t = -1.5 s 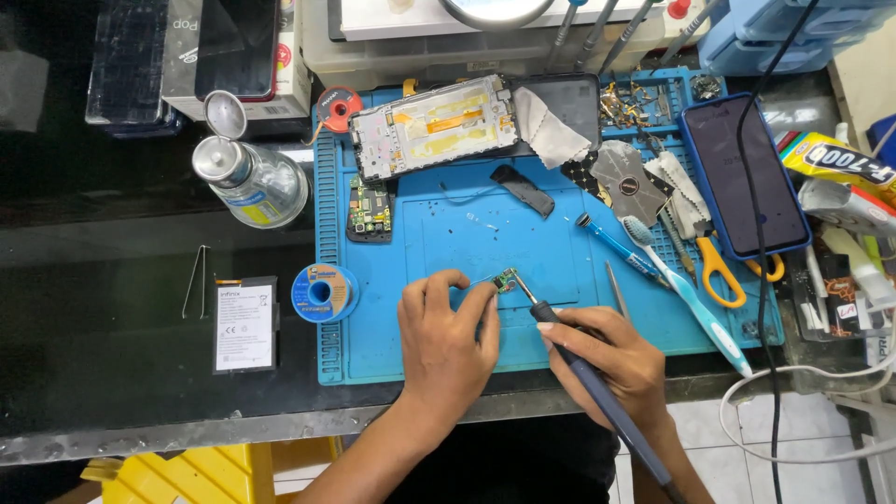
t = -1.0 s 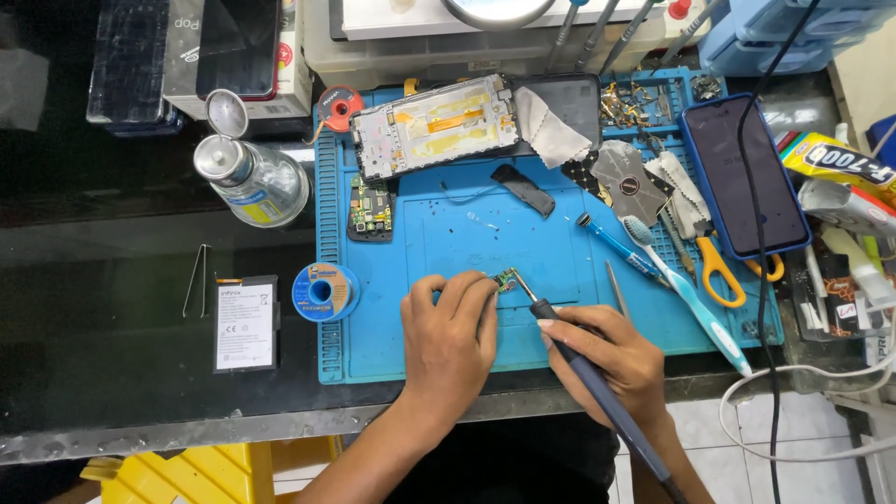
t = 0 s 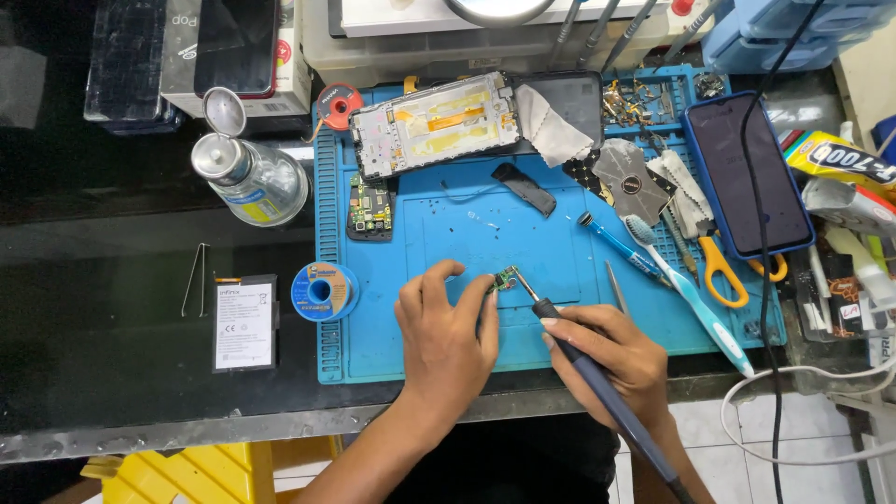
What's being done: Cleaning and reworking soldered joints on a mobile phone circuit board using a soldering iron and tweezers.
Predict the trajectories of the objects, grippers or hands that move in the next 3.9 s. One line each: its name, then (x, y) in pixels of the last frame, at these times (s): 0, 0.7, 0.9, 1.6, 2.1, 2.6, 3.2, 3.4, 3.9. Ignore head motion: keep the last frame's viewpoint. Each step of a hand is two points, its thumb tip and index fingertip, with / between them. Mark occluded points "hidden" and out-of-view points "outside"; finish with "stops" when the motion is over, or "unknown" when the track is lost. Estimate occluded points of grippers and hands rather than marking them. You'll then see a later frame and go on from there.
dark grey soldering iron: (598, 379) (597, 378) (598, 376) (617, 376) (620, 386) (618, 389) (632, 388) stops
small green circuit board: (504, 279) (505, 278) (506, 278) (506, 284) (504, 288) (503, 288) (502, 288) (508, 293) (479, 285)
left hand: (488, 295)/(489, 279) (488, 295)/(491, 278) (488, 295)/(490, 278) (489, 313)/(491, 300) (494, 304)/(489, 291) (496, 304)/(490, 293) (502, 306)/(489, 294) (492, 301)/(492, 301) (477, 302)/(464, 313)
right hand: (549, 342)/(547, 322) (548, 340)/(549, 319) (548, 339)/(549, 318) (561, 336)/(575, 318) (564, 351)/(579, 329) (562, 354)/(577, 332) (577, 349)/(594, 330) stops

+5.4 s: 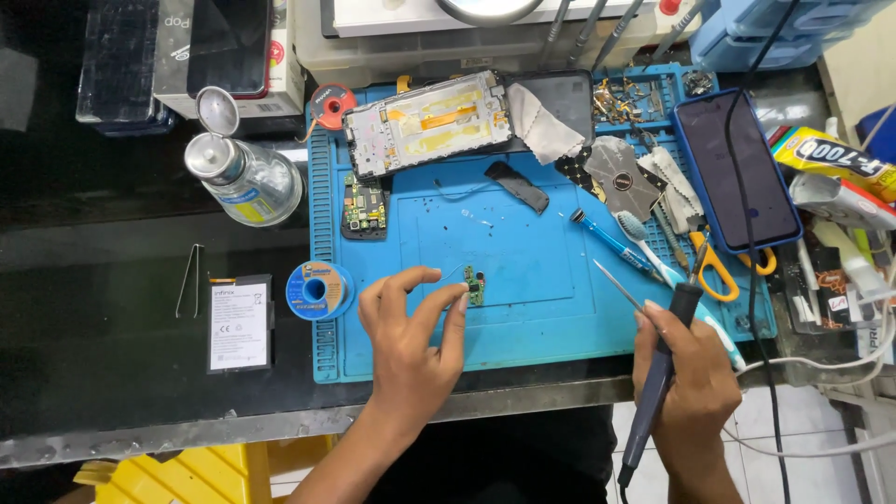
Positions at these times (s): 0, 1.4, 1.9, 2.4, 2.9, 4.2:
dark grey soldering iron: (662, 361) (654, 370) (578, 363) (572, 365) stops
straight pointed metal tweezers: (626, 294) (589, 305) (522, 304) stops
left hand: (461, 298)/(465, 291) (483, 314)/(470, 273) stops
right hand: (632, 325)/(653, 310) (607, 330)/(623, 314) (547, 335)/(549, 322) (542, 339)/(542, 326) (545, 343)/(540, 328) (540, 347)/(540, 333)

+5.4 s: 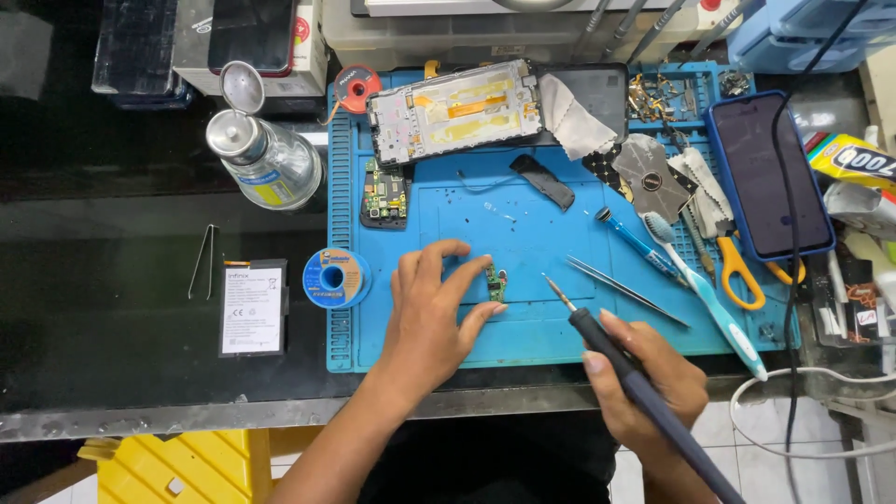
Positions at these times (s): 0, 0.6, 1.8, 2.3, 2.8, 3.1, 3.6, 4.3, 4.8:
dark grey soldering iron: (636, 385) (608, 380) (582, 394) stops
right hand: (592, 353)/(608, 319) (550, 356)/(567, 329) (539, 363)/(547, 342) stops

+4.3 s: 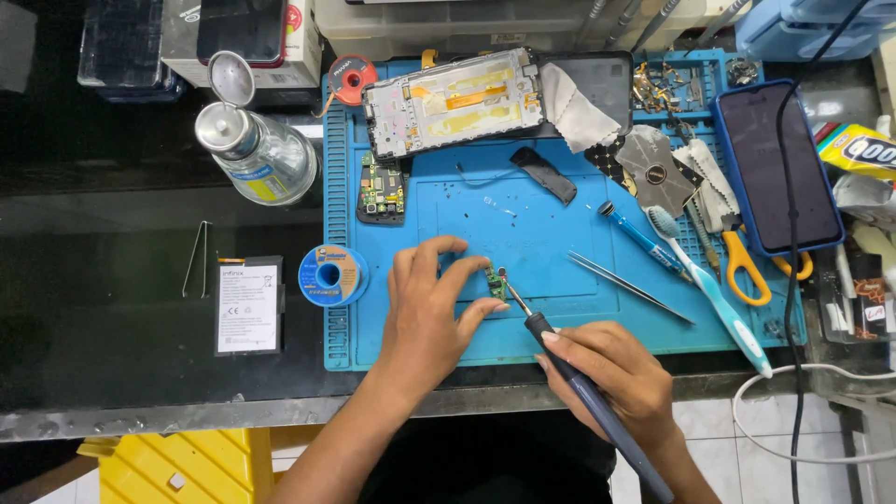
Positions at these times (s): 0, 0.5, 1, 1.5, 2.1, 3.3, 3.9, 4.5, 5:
dark grey soldering iron: (587, 391) (585, 391) (586, 392) (587, 393) (585, 392) (592, 411) (635, 402) (625, 371) (632, 365)
left hand: (505, 303)/(486, 266) (504, 303)/(487, 266) (504, 303)/(487, 267) (504, 303)/(486, 266) (505, 303)/(486, 267) (497, 306)/(479, 269) (497, 309)/(475, 273) (463, 287)/(464, 266) (459, 287)/(457, 270)
right hand: (538, 362)/(547, 339) (538, 362)/(548, 340) (538, 363)/(547, 341) (538, 363)/(548, 342) (539, 362)/(549, 339) (571, 390)/(553, 366) (582, 378)/(605, 355) (576, 342)/(600, 322) (578, 338)/(602, 318)

